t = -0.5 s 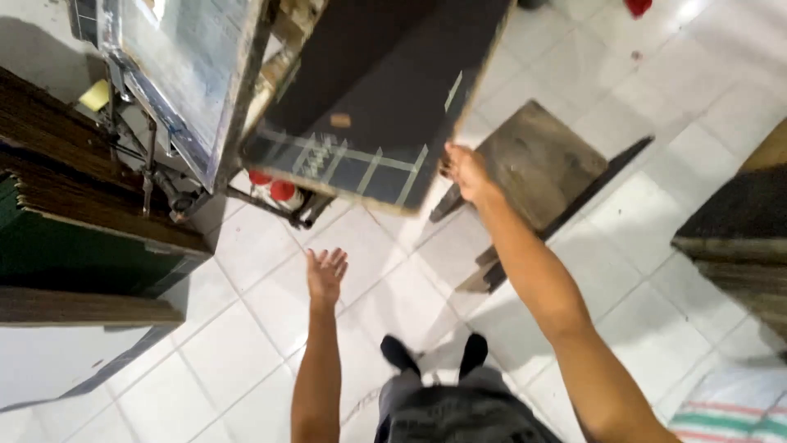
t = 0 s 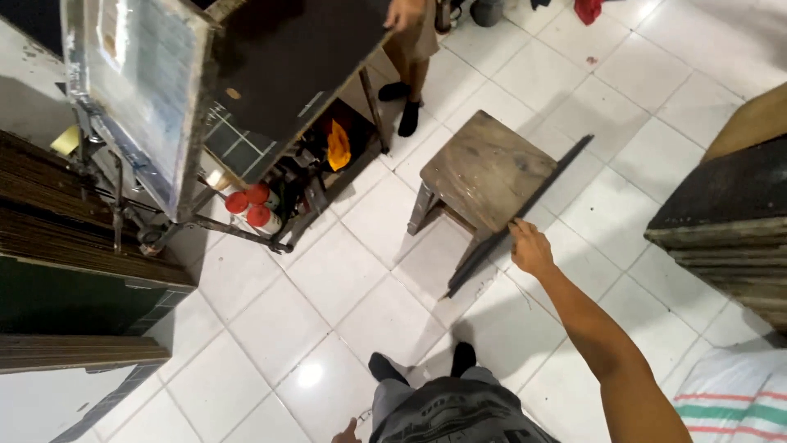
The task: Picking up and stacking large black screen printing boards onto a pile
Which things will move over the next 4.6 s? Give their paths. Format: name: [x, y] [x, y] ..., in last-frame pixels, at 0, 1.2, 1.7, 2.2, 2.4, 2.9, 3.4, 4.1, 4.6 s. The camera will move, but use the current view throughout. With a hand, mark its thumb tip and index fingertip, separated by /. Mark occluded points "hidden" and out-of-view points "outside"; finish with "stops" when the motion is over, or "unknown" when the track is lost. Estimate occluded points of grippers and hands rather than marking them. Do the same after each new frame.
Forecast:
black printing board with white grid: [523, 215] [543, 239] [552, 244] [519, 202] [526, 214] [511, 209] [468, 208] [447, 209] [392, 199]
left hand: [357, 385]/[364, 412] [370, 367]/[371, 373] [384, 299]/[381, 319] [328, 184]/[334, 204] [330, 175]/[342, 184] [333, 319]/[366, 315] [327, 305]/[354, 305] [331, 299]/[350, 303] [305, 282]/[331, 279]
right hand: [515, 251]/[509, 223] [523, 257]/[515, 254] [635, 153]/[636, 122] [655, 317]/[643, 315] [643, 322]/[628, 318] [598, 301]/[594, 305] [565, 285]/[560, 296] [558, 279]/[555, 289] [526, 250]/[527, 257]

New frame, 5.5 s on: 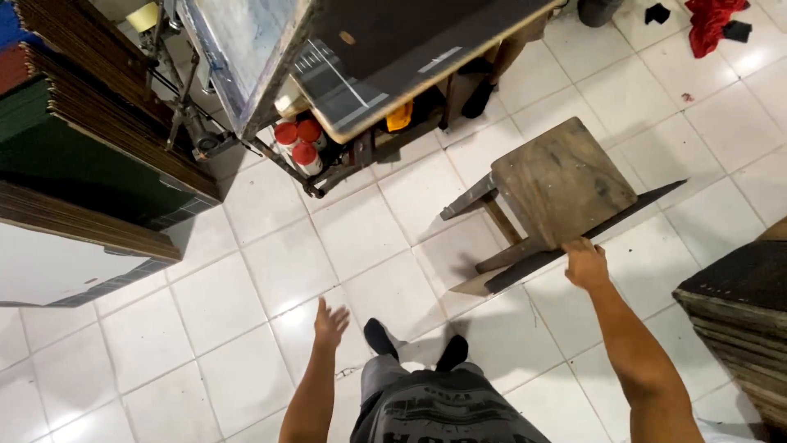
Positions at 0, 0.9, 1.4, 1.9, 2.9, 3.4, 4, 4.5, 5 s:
black printing board with white grid and greenish edge: [584, 237] [579, 280] [621, 209] [595, 213] [544, 225] [541, 222] [533, 209] [522, 194] [498, 165]
left hand: [319, 293]/[330, 307] [455, 259]/[438, 275] [424, 54]/[408, 69] [306, 190]/[295, 193] [357, 279]/[361, 290] [359, 271]/[357, 283] [357, 259]/[356, 272] [351, 249]/[351, 265] [340, 218]/[346, 225]
right hand: [566, 264]/[562, 246] [666, 264]/[699, 257] [660, 381]/[651, 395] [641, 373]/[624, 373] [609, 339]/[599, 346] [609, 333]/[601, 339] [605, 317]/[596, 324] [598, 298]/[595, 309] [578, 253]/[576, 262]

